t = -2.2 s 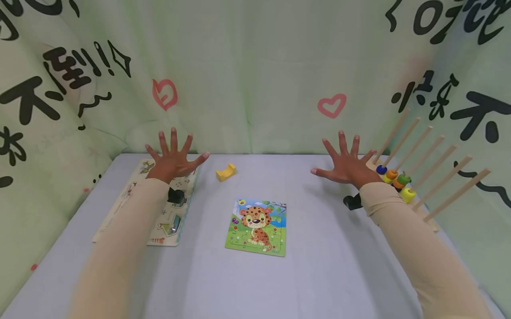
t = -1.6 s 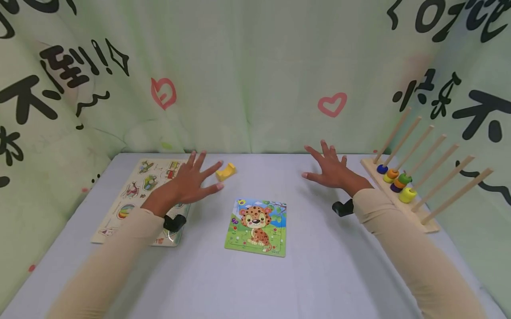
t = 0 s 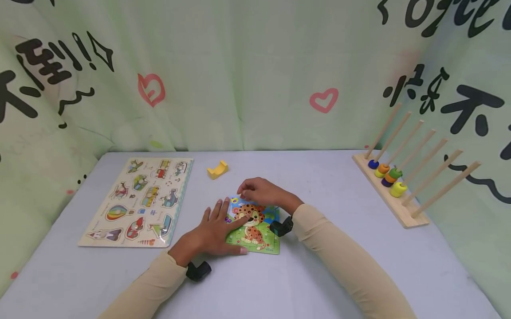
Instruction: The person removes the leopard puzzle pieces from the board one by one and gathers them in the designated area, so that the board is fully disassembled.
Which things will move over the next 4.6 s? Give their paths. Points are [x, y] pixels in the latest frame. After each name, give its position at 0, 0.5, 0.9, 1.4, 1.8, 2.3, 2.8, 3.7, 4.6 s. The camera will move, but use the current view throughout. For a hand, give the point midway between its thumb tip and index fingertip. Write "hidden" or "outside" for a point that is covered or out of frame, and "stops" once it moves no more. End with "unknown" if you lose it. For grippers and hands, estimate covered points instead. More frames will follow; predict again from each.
jigsaw piece with yellow sun and leopard ear: [238, 206] [238, 206] [238, 206] [236, 203] [236, 203] [242, 194] [268, 188] [286, 191] [287, 190]
right hand: [248, 192] [242, 191] [241, 192] [240, 196] [240, 199] [248, 188] [273, 182] [292, 186] [284, 179]

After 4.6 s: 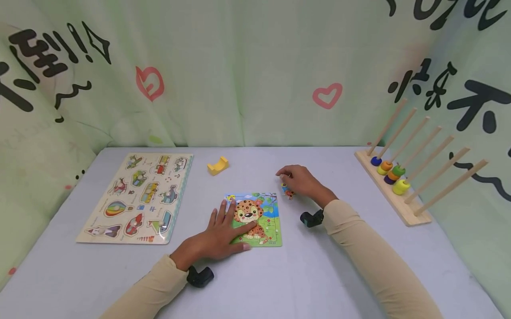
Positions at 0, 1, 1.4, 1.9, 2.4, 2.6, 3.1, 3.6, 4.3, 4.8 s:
jigsaw piece with spotted leopard forehead: [252, 202] [252, 202] [252, 202] [252, 202] [252, 202] [252, 202] [248, 202] [250, 200] [263, 192] [278, 188]
right hand: [285, 177] [252, 189] [244, 193] [245, 192] [249, 192] [249, 195] [248, 195] [252, 194] [266, 183] [282, 180]

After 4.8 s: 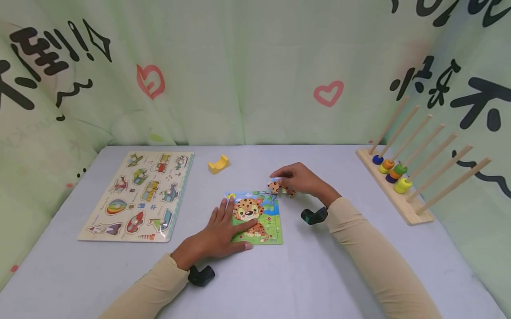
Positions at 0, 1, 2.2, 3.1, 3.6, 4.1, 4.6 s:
jigsaw piece with spotted leopard forehead: [279, 187] [306, 187] stops
right hand: [282, 178] [309, 180] [310, 175] [281, 181] [273, 185] [270, 186] [269, 191]

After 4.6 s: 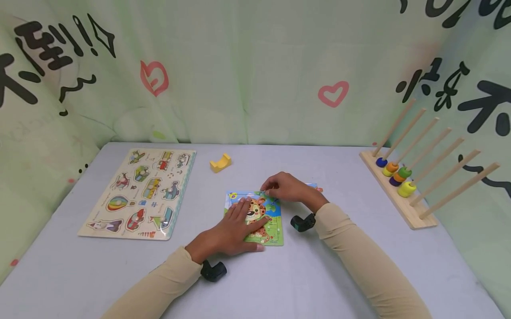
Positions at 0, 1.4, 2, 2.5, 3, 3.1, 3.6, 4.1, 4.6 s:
jigsaw piece with blue sky and green leaves: [271, 202] [285, 196] [309, 192] [324, 192] [332, 190] stops
right hand: [271, 191] [287, 187] [310, 181] [326, 183] [333, 181] [333, 181] [334, 184] [333, 175] [325, 174]

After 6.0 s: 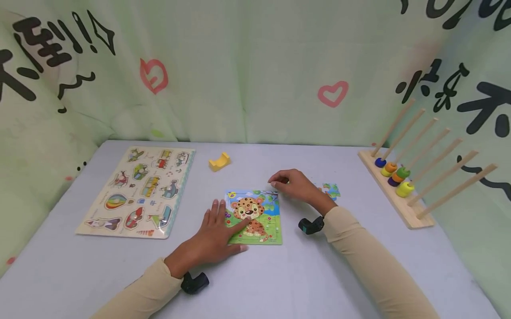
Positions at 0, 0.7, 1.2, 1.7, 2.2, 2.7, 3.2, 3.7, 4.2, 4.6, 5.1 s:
jigsaw piece with purple flowers and grass: [234, 214] [234, 214] [234, 214] [234, 214] [234, 213] [237, 208] [250, 195] [273, 193] [287, 198] [293, 203] [293, 206]
right hand: [277, 183] [254, 188] [243, 194] [239, 200] [239, 205] [241, 198] [252, 186] [273, 184] [288, 190] [295, 195] [295, 199]

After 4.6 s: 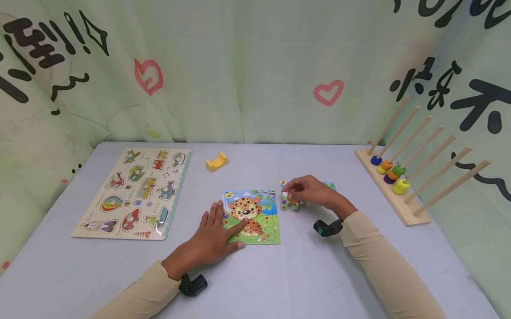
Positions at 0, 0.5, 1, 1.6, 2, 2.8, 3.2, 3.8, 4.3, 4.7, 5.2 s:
jigsaw piece with leopard muzzle: [249, 214] [249, 214] [249, 214] [249, 214] [249, 214] [249, 214] [249, 214] [248, 212] [248, 211] [253, 206] [271, 199]
right hand: [292, 194] [292, 198] [292, 198] [288, 190] [276, 190] [253, 195] [249, 196] [250, 198] [250, 201] [257, 196] [272, 185]

